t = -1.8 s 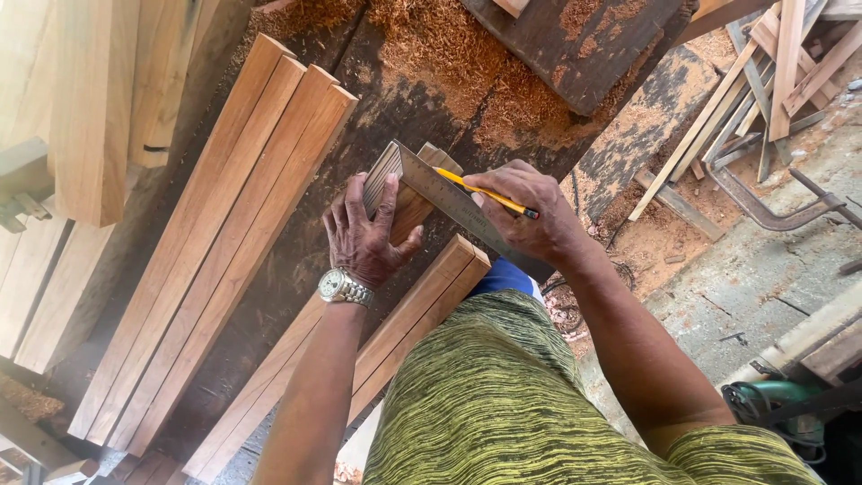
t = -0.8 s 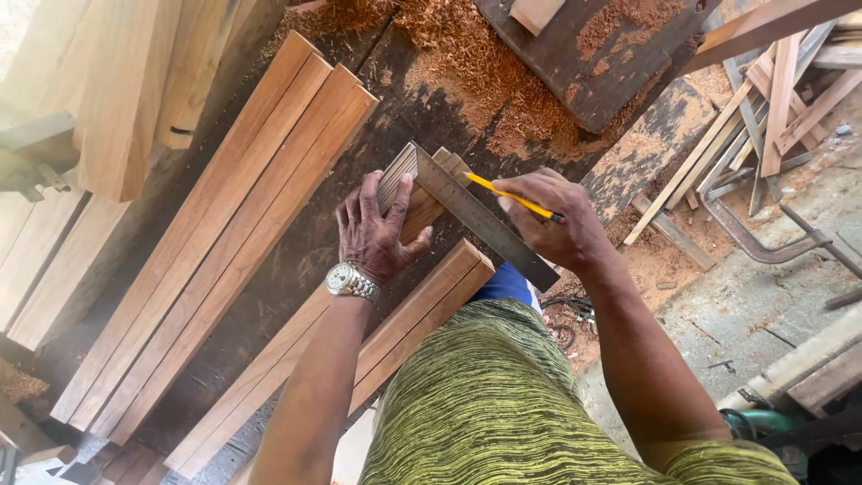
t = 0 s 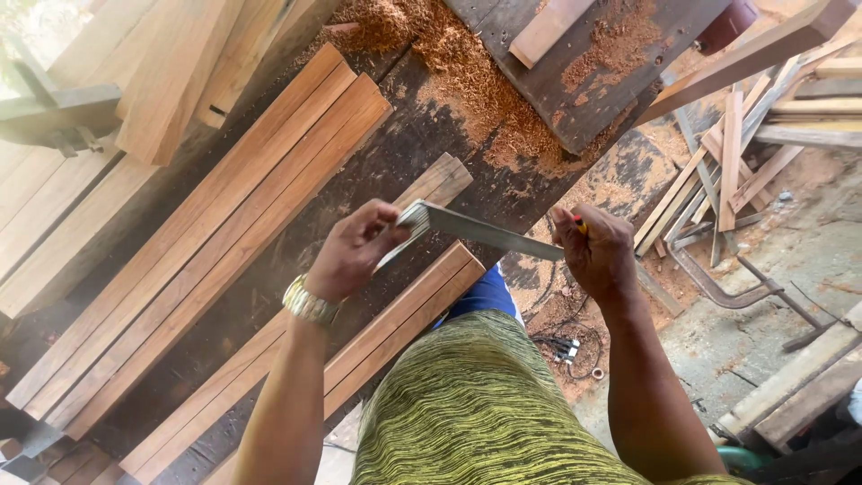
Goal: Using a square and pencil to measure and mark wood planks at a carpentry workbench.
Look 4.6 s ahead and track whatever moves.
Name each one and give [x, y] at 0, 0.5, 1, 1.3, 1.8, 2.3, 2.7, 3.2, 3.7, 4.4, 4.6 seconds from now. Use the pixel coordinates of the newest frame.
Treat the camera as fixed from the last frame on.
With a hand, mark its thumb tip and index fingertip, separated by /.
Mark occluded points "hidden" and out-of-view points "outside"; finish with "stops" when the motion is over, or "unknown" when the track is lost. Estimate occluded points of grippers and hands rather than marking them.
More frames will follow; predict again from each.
metal try square: [461, 226] [126, 478] outside outside [185, 445] [205, 433] [200, 438] [197, 441] stops
yellow pencil: [579, 224] [423, 374] outside [236, 415] [201, 343] [198, 348] [189, 365] [188, 376] [181, 385] [186, 378] [136, 375]
left hand: [407, 238]/[407, 232] outside outside outside [186, 446]/[147, 427] [186, 416]/[156, 397] [186, 414]/[153, 399] [185, 413]/[153, 403] [194, 419]/[151, 402] [189, 411]/[159, 399] [200, 419]/[158, 400]
right hand: [558, 212]/[563, 238] [363, 355]/[379, 343] outside [221, 432]/[220, 418] [187, 361]/[186, 355] [193, 367]/[195, 361] [182, 383]/[189, 375] [180, 394]/[180, 381] [172, 402]/[173, 388] [177, 395]/[178, 383] [116, 395]/[151, 369]

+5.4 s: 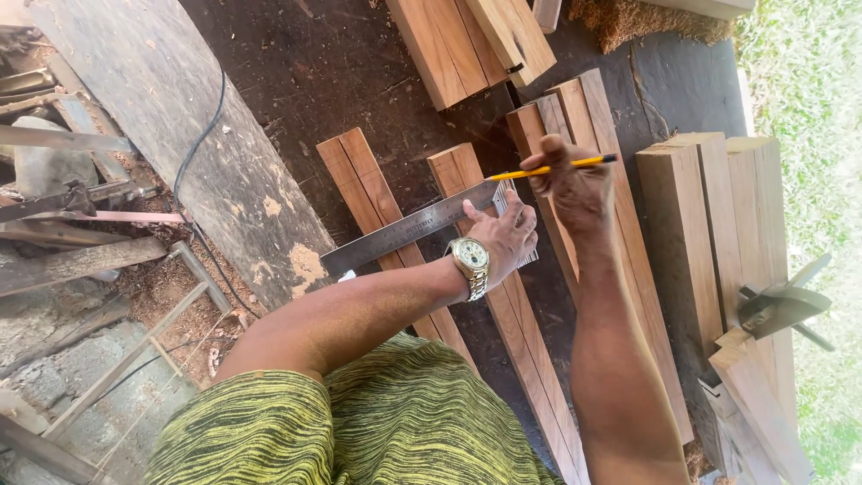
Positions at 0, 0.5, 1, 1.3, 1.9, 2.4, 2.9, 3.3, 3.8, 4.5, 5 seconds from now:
yellow pencil: [552, 167] [526, 174] [522, 175] [520, 175] [557, 164] [561, 270] [544, 284] [543, 284] [572, 261] [520, 172] [517, 173]
right hand: [560, 141]/[535, 164] [507, 160]/[505, 172] [500, 162]/[500, 174] [498, 162]/[498, 174] [532, 149]/[548, 164] [550, 239]/[543, 239] [526, 257]/[532, 245] [525, 255]/[530, 244] [560, 246]/[555, 258] [508, 166]/[508, 167] [506, 168]/[507, 167]

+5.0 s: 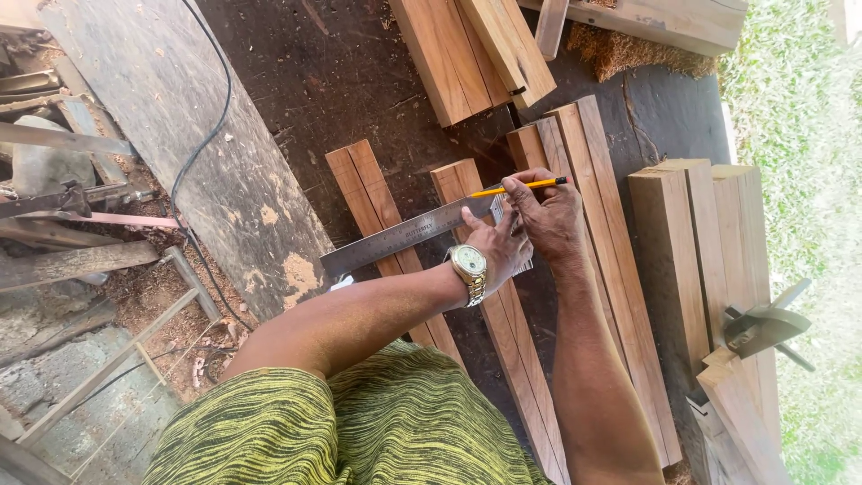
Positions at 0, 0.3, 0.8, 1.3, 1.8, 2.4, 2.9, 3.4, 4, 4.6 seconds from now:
metal try square: [440, 220] [441, 219] [440, 219] [441, 219] [439, 219] [434, 204] stops
yellow pencil: [517, 187] [518, 187] [517, 187] [591, 193] [541, 287] [533, 278] [532, 277] [532, 276] [531, 276] [611, 184]
left hand: [494, 276]/[532, 243] [493, 278]/[531, 244] [494, 276]/[531, 244] [482, 275]/[531, 246] [499, 268]/[526, 239] [489, 265]/[520, 226] [492, 261]/[520, 224] [487, 263]/[521, 224] [486, 264]/[521, 223] [481, 255]/[524, 225]
right hand: [507, 182]/[508, 182] [506, 183]/[507, 183] [507, 182]/[506, 183] [576, 173]/[575, 191] [529, 262]/[526, 255] [517, 254]/[522, 243] [517, 252]/[522, 242] [516, 250]/[522, 241] [516, 251]/[522, 241] [641, 170]/[607, 173]

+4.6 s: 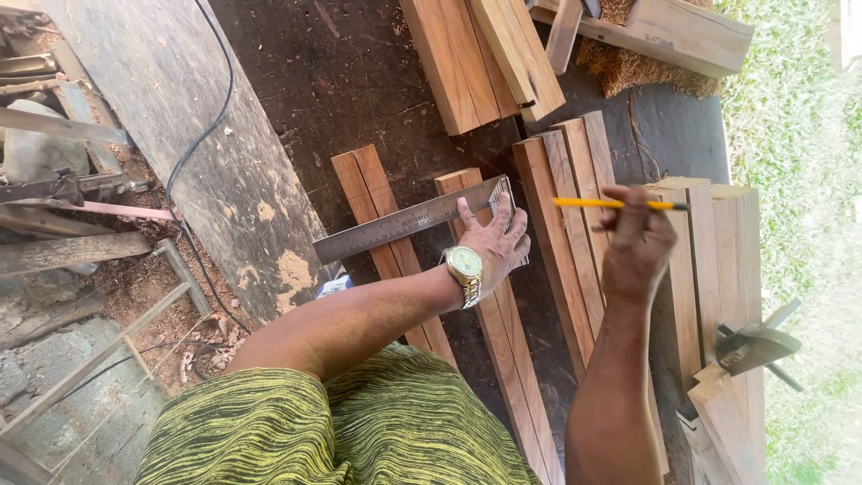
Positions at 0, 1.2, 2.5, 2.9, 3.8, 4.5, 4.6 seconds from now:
yellow pencil: [620, 203] [520, 178] [531, 285] [531, 284] [550, 262] [520, 171] [521, 171]
right hand: [651, 191]/[615, 191] [515, 173]/[510, 170] [518, 260]/[522, 251] [519, 259]/[521, 250] [533, 255]/[527, 252] [523, 160]/[514, 163] [522, 160]/[513, 163]

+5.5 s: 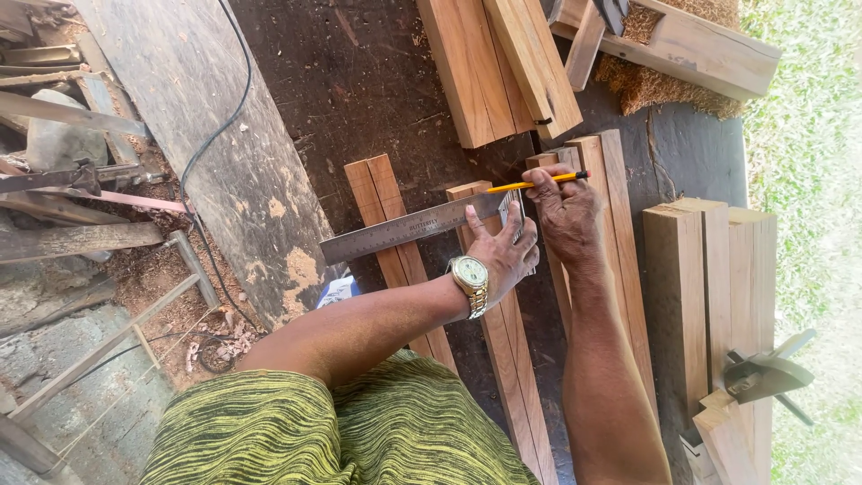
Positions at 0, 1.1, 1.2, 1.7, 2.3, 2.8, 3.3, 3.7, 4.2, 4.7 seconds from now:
metal try square: [444, 217] [454, 217] [453, 219] [465, 227] [598, 403] outside outside outside outside outside
yellow pencil: [536, 182] [593, 182] [637, 220] outside outside outside outside outside outside outside
left hand: [502, 270]/[539, 249] [496, 273]/[537, 250] [497, 270]/[537, 250] [509, 262]/[514, 241] [640, 374]/[635, 366] [629, 483]/[646, 463] [502, 388]/[505, 361] [446, 364]/[449, 338] [415, 292]/[447, 249] [461, 220]/[464, 171]
right hand: [537, 174]/[529, 175] [591, 174]/[589, 180] [647, 210]/[639, 228] outside outside outside outside outside outside outside

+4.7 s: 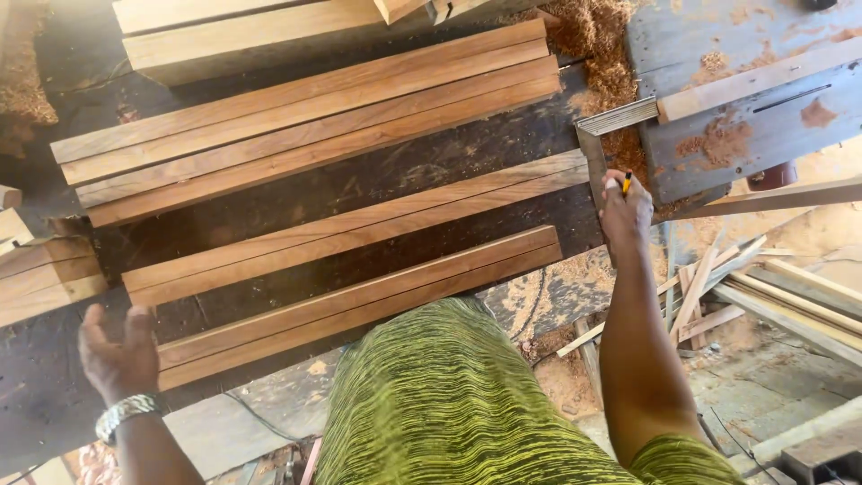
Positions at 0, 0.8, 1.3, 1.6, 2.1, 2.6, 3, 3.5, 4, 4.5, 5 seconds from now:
metal try square: [593, 151] [573, 147] stops
yellow pencil: [626, 185] [595, 143] [622, 180] [592, 199] [617, 187] [604, 203] [590, 154] [589, 151] [582, 134] [541, 103] [455, 103]
long wooden plank: [366, 216] [367, 212] [356, 263] stops
long wooden plank: [370, 233] [370, 233] [370, 233] [370, 233] [396, 228] [405, 223] [386, 179] [382, 174] [344, 186] [340, 176] [353, 172]
left hand: [145, 309]/[97, 307] [133, 274]/[126, 280] [87, 351]/[92, 350] [128, 349]/[117, 353] [137, 324]/[92, 323] [135, 308]/[116, 292] [110, 275]/[91, 260] [114, 260]/[88, 242] [129, 247]/[89, 230] [276, 207]/[255, 124] [276, 193]/[258, 127]
right hand: [611, 179]/[605, 175] [584, 142]/[584, 139] [610, 168]/[603, 174] [581, 195]/[579, 196] [605, 172]/[609, 172] [596, 152]/[598, 150] [583, 95]/[573, 107] [572, 94]/[570, 108] [567, 104]/[567, 98] [508, 113]/[514, 57] [433, 151]/[405, 83]

